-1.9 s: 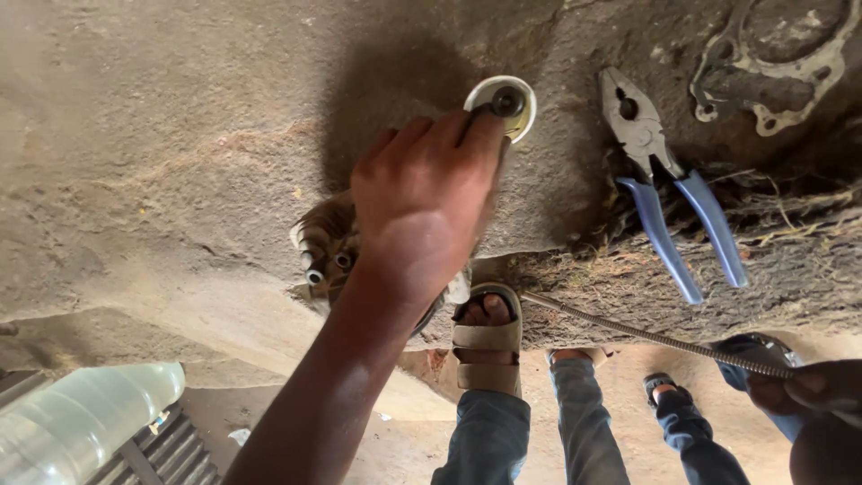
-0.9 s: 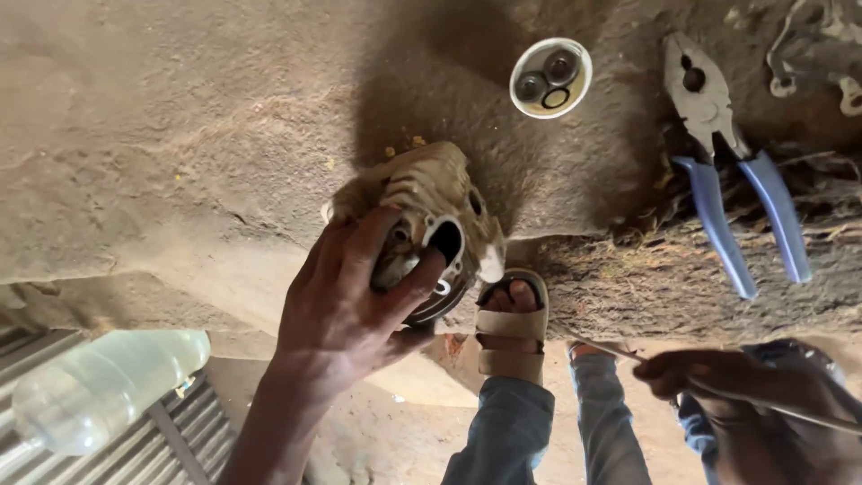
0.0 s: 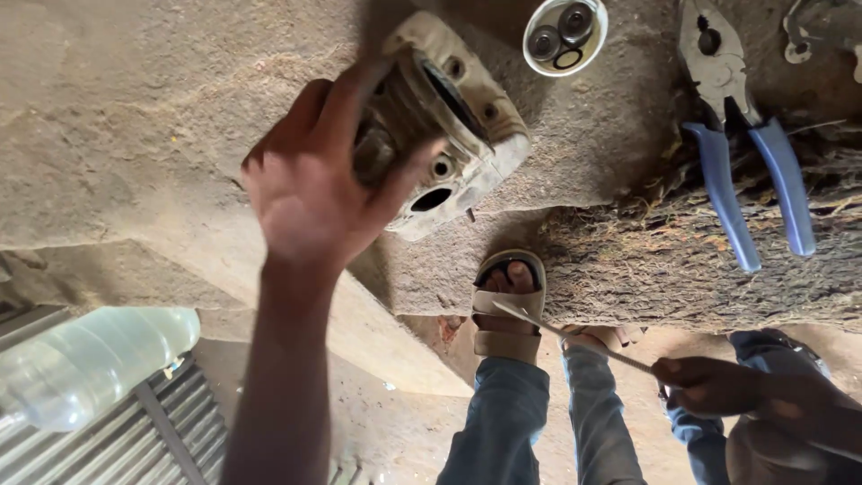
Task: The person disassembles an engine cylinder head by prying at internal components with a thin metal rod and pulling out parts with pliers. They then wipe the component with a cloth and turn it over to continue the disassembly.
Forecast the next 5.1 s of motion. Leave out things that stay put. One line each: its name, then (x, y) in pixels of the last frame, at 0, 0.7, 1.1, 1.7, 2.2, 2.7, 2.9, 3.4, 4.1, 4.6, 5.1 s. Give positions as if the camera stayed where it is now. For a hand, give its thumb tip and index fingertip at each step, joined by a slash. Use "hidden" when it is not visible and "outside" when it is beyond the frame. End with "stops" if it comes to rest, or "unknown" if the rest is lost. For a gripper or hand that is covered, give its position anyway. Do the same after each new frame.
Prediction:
engine cylinder head: (438, 128) (465, 138) (464, 134) (466, 129) (472, 128) (468, 127) stops
thin flexible metal rod: (646, 369) (629, 274) (580, 251) (600, 227) (570, 254) (600, 267) (596, 266) (623, 288) (604, 257) (587, 263) (573, 290)
left hand: (451, 147)/(392, 59) (428, 105)/(397, 77) (426, 106)/(398, 80) (434, 111)/(397, 82) (445, 108)/(404, 77) (441, 109)/(400, 80) (436, 113)/(398, 75) (445, 102)/(399, 73) (434, 105)/(396, 74) (438, 105)/(396, 77) (442, 111)/(391, 72)
right hand: (752, 420)/(711, 403) (807, 334)/(719, 334) (701, 305)/(632, 282) (764, 251)/(714, 257) (679, 321)/(599, 291) (717, 312)/(652, 305) (720, 315)/(654, 310) (733, 326)/(687, 316) (766, 324)/(698, 330) (699, 349)/(641, 340) (638, 381)/(615, 339)

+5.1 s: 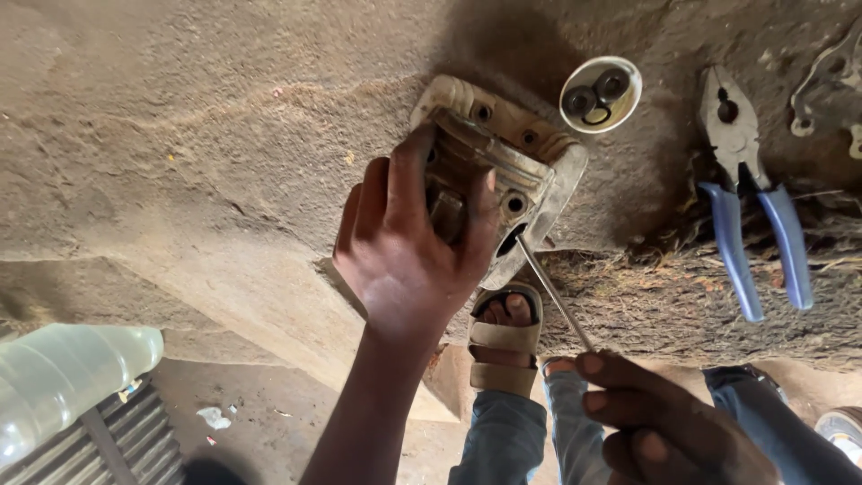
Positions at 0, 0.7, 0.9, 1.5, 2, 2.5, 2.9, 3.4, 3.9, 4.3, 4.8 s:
thin flexible metal rod: (576, 330) (579, 306) (582, 314) (605, 338) (589, 313) (601, 335) (595, 338) (585, 328) (635, 285) (563, 334) (557, 328)
right hand: (643, 426)/(616, 379) (653, 390)/(621, 354) (660, 405)/(628, 368) (699, 430)/(653, 416) (674, 394)/(640, 387) (704, 430)/(655, 419) (695, 447)/(645, 428) (664, 407)/(623, 379) (794, 398)/(733, 374) (609, 433)/(581, 398) (601, 424)/(576, 397)

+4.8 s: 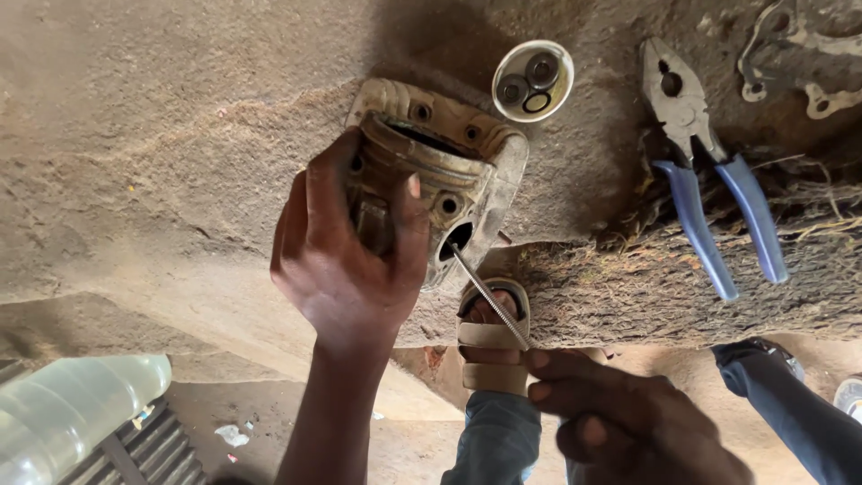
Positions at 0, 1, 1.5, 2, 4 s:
engine cylinder head: (431, 179) (436, 177) (441, 175) (448, 178) (431, 191)
thin flexible metal rod: (515, 330) (520, 337) (610, 362) hidden outside
right hand: (583, 420)/(558, 393) (592, 437)/(567, 404) (728, 466)/(667, 437) unknown

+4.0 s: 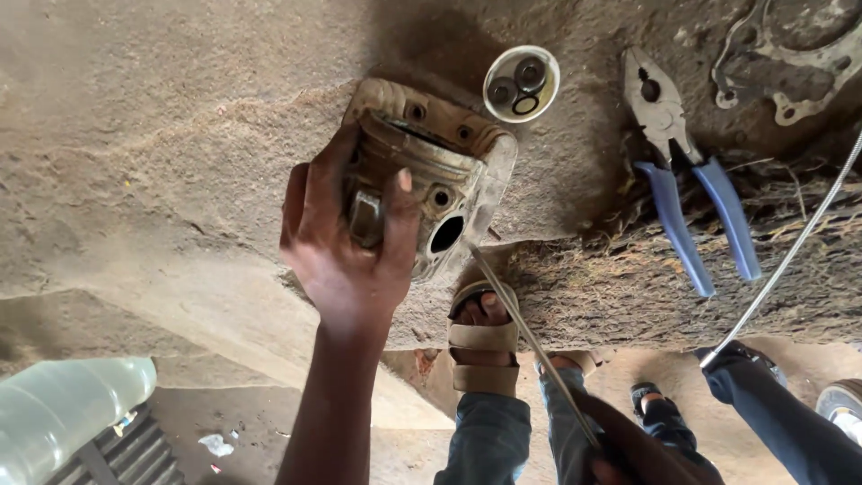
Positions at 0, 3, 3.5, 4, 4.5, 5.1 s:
engine cylinder head: (424, 175) (438, 172) (429, 164) (429, 178) (426, 191) (415, 239)
green-handled screwdriver: (552, 370) hidden (513, 370) (670, 239) (813, 119) (760, 113)
left hand: (395, 171)/(351, 129) (407, 168)/(376, 122) (411, 167)/(371, 126) (391, 181)/(358, 133) (393, 193)/(351, 151) (373, 312)/(341, 257)

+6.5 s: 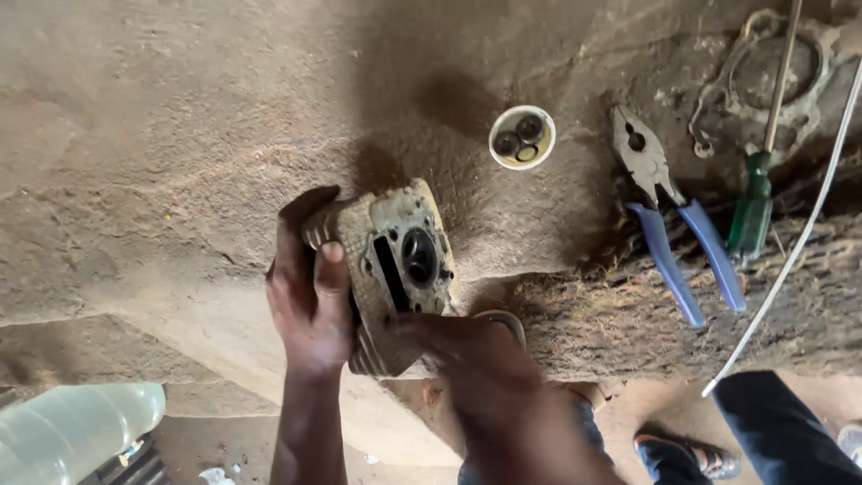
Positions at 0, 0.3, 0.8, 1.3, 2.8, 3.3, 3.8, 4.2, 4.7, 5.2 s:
engine cylinder head: (384, 273) (375, 280) (369, 264) (368, 253) (377, 240) (376, 240) (371, 238) (371, 230) stops
blue-handled pliers: (660, 194) (660, 194) (683, 246) (450, 300) (462, 298) (475, 292) (460, 300) (445, 293) (457, 300) (449, 296)
left hand: (319, 247)/(327, 198) (301, 240)/(315, 182) (296, 206)/(318, 182) (307, 192)/(318, 183) (330, 183)/(332, 171) (332, 185)/(329, 169) (322, 179)/(321, 167) stops
right hand: (448, 378)/(438, 329) (650, 278)/(698, 199) (650, 314)/(669, 254) (479, 375)/(485, 299) (476, 354)/(492, 314) (493, 335)/(503, 296) (480, 348)/(494, 305) (452, 347)/(474, 310) (466, 339)/(480, 301) (456, 332)/(481, 308)

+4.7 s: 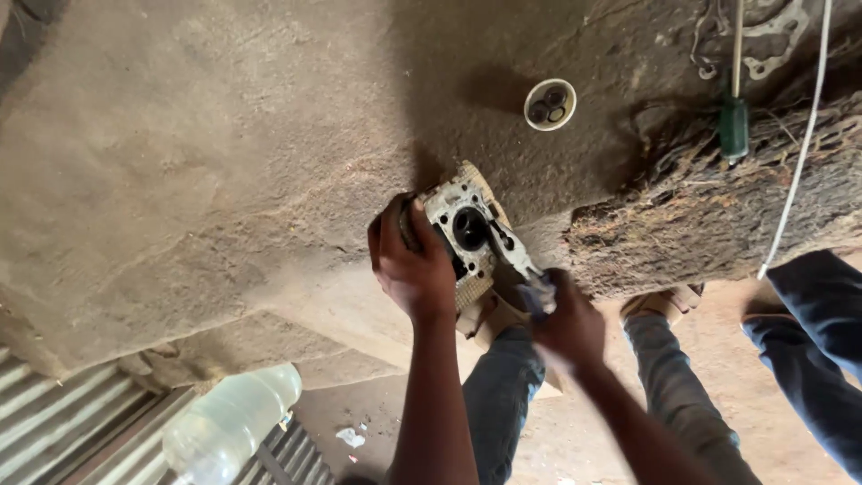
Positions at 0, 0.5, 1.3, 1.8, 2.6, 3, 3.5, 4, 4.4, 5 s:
engine cylinder head: (461, 234) (459, 232) (459, 229) (454, 242) (453, 235) (450, 239) (473, 209) (475, 195) (484, 201) (483, 207)
blue-handled pliers: (527, 271) (519, 269) (517, 271) (525, 276) (520, 272) (577, 289) (557, 271) (536, 255) (538, 252) (536, 260)
left hand: (414, 200)/(409, 193) (414, 198)/(408, 193) (410, 200)/(403, 192) (412, 200)/(407, 195) (414, 195)/(404, 185) (412, 200)/(396, 193) (480, 188)/(445, 176) (497, 183)/(442, 176) (489, 184)/(425, 184) (481, 190)/(435, 185)
right hand: (540, 301)/(546, 268) (531, 297)/(548, 274) (528, 310)/(541, 275) (534, 307)/(546, 267) (528, 308)/(543, 268) (570, 333)/(573, 294) (548, 319)/(564, 272) (537, 316)/(551, 255) (555, 317)/(553, 252) (551, 290)/(558, 261)

